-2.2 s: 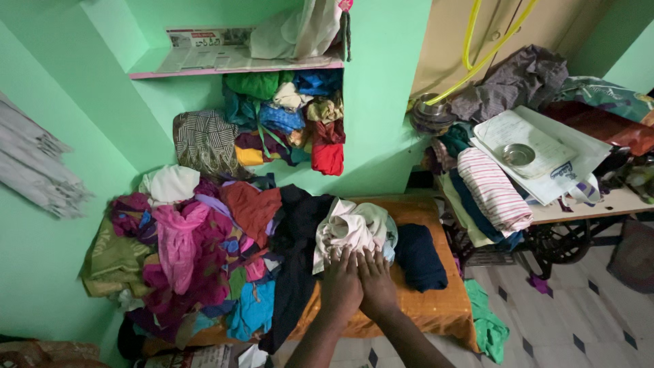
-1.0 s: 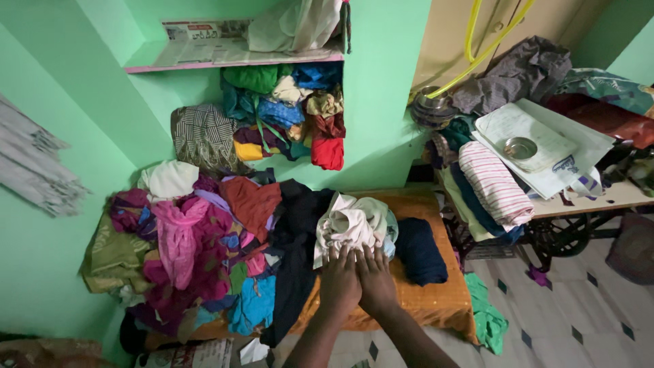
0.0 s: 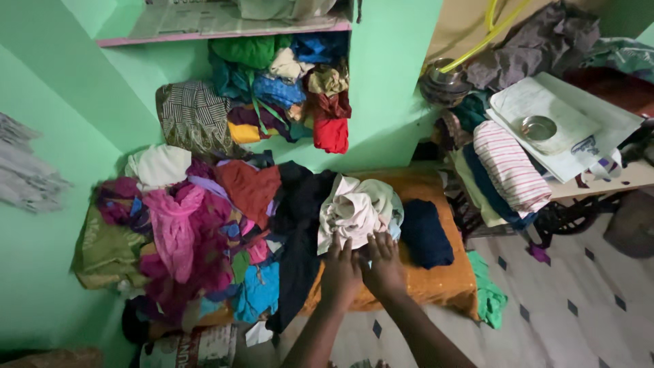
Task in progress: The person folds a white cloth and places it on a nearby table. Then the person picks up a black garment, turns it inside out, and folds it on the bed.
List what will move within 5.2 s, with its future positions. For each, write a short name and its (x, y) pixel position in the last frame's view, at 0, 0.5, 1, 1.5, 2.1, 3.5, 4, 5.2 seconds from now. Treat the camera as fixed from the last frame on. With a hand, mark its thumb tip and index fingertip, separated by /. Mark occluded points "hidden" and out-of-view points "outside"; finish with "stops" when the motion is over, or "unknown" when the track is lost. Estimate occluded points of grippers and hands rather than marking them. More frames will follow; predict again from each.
white cloth: (349, 211) (349, 207) (350, 206) (351, 207) (351, 199) (340, 212) (338, 230) (340, 214)
left hand: (357, 255)/(349, 238) (352, 241)/(347, 235) (357, 231)/(356, 229) (360, 231)/(360, 232) (358, 213)/(363, 212) (336, 202)/(333, 181) (333, 182)/(334, 183) (308, 182)/(313, 188)
right hand: (360, 257)/(372, 235) (365, 231)/(373, 226) (372, 232)/(377, 225) (363, 229)/(367, 225) (360, 233)/(368, 217) (360, 171)/(356, 170) (342, 208)/(343, 184) (361, 161)/(358, 155)

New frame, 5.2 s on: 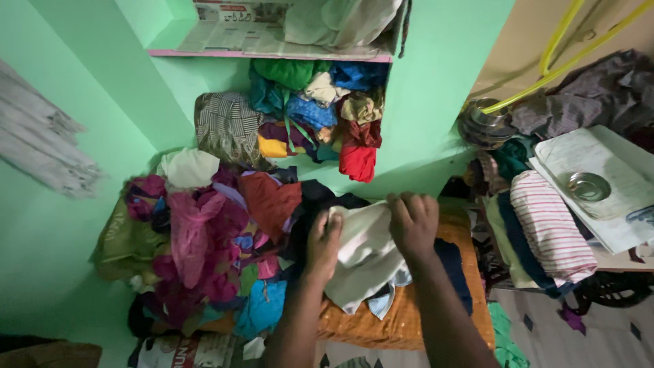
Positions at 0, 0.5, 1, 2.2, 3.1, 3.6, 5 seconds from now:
white cloth: (364, 254) (364, 275) (365, 279) (369, 267) (372, 275) (370, 264) (378, 247)
left hand: (336, 216)/(340, 221) (353, 222)/(351, 215) (364, 220)/(370, 218) (360, 215)/(359, 225) (356, 225)/(355, 218) (359, 214)/(350, 214) (362, 206)/(352, 215)
right hand: (394, 203)/(392, 198) (370, 219)/(375, 223) (366, 240)/(371, 212) (373, 243)/(381, 201) (395, 224)/(393, 211) (391, 225)/(419, 197) (417, 179)/(434, 165)

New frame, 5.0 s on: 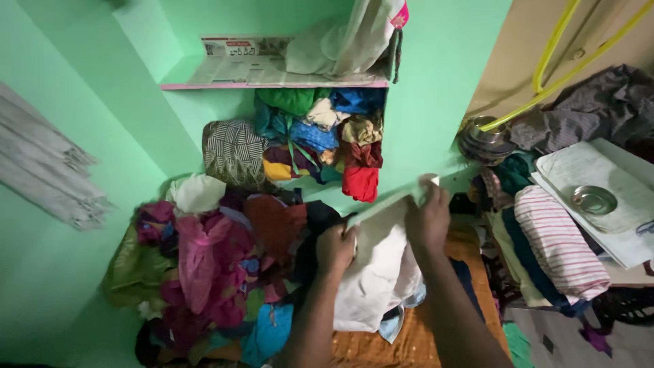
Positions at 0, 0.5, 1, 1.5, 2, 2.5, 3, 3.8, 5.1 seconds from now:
white cloth: (374, 266) (364, 294) (360, 291) (368, 289) (354, 279) (363, 261) (360, 263) (361, 270) (363, 299)
left hand: (357, 225)/(348, 234) (358, 237)/(356, 234) (354, 245)/(351, 248) (359, 235)/(348, 235) (341, 233)/(341, 229) (349, 238)/(343, 231) (353, 223)/(351, 212) (342, 252)/(332, 254) (364, 248)/(357, 233)
right hand: (408, 197)/(424, 183) (381, 225)/(386, 219) (380, 217)/(384, 208) (393, 209)/(400, 202) (410, 189)/(413, 188) (390, 199)/(396, 189) (376, 214)/(378, 200) (387, 208)/(400, 201) (361, 233)/(362, 231)

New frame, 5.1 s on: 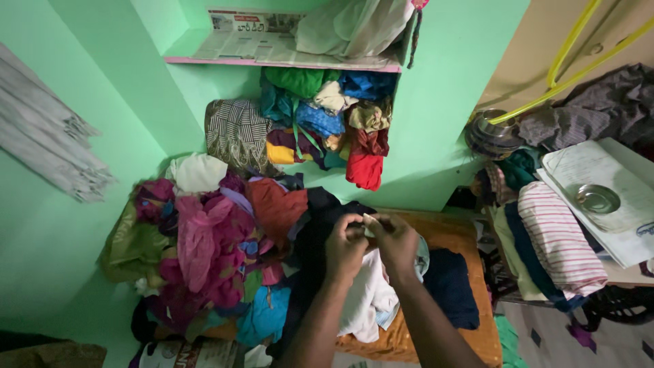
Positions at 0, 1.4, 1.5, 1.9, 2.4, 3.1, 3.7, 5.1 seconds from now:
white cloth: (366, 286) (368, 277) (369, 270) (376, 264) (370, 275) (367, 283) (364, 293) (372, 293)
left hand: (369, 236)/(362, 221) (357, 205)/(352, 207) (349, 196)/(345, 197) (359, 181)/(354, 180) (368, 202)/(364, 200) (367, 230)/(363, 231) (358, 240)/(354, 232) (379, 239)/(376, 235)
right hand: (367, 220)/(368, 219) (385, 219)/(385, 210) (392, 207)/(392, 199) (393, 190)/(391, 187) (373, 217)/(376, 211) (374, 228)/(373, 228) (366, 236)/(368, 245) (391, 222)/(391, 225)

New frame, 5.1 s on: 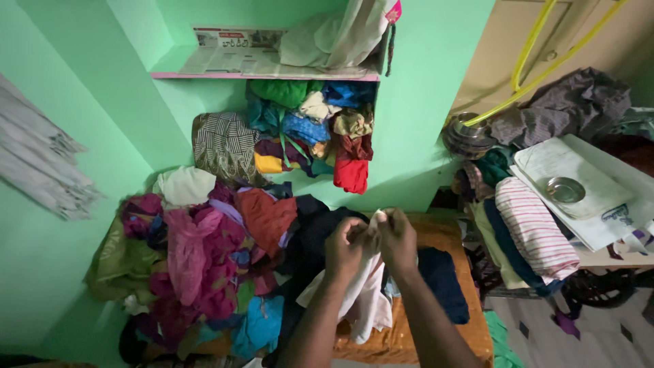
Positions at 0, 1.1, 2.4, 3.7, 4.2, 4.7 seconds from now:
white cloth: (365, 284) (376, 273) (394, 268) (381, 263) (367, 273) (378, 254)
left hand: (369, 233)/(366, 230) (361, 263)/(356, 255) (383, 212)/(389, 203) (385, 201)/(379, 198) (365, 221)/(366, 217) (359, 210)/(351, 214)
right hand: (380, 216)/(379, 219) (433, 201)/(437, 205) (393, 220)/(389, 194) (382, 211)/(383, 197) (373, 227)/(373, 217) (385, 202)/(399, 191)

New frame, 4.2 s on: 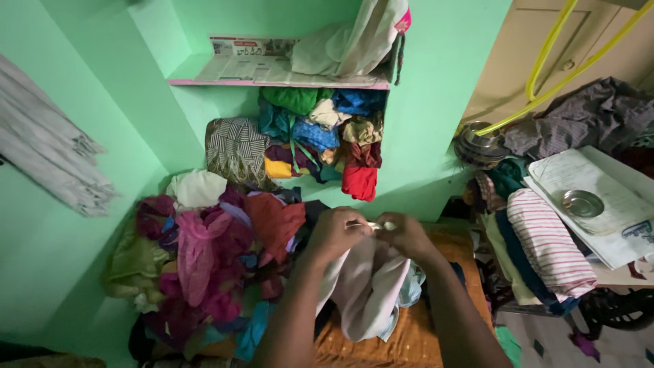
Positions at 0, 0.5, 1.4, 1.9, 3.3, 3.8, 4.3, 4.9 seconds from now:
white cloth: (368, 281) (380, 263) (372, 287) (364, 287) (364, 296) (364, 303) (363, 300) (360, 291)
left hand: (366, 229)/(368, 225) (361, 218)/(354, 222) (371, 229)/(372, 221) (362, 230)/(367, 222) (362, 245)/(362, 235) (361, 250)/(366, 237) (364, 242)/(364, 232) (360, 234)/(362, 227)
right hand: (375, 235)/(376, 225) (389, 210)/(403, 199) (386, 218)/(393, 220) (369, 230)/(374, 230) (370, 248)/(373, 237) (366, 254)/(372, 243) (371, 247)/(370, 239) (365, 237)/(370, 229)

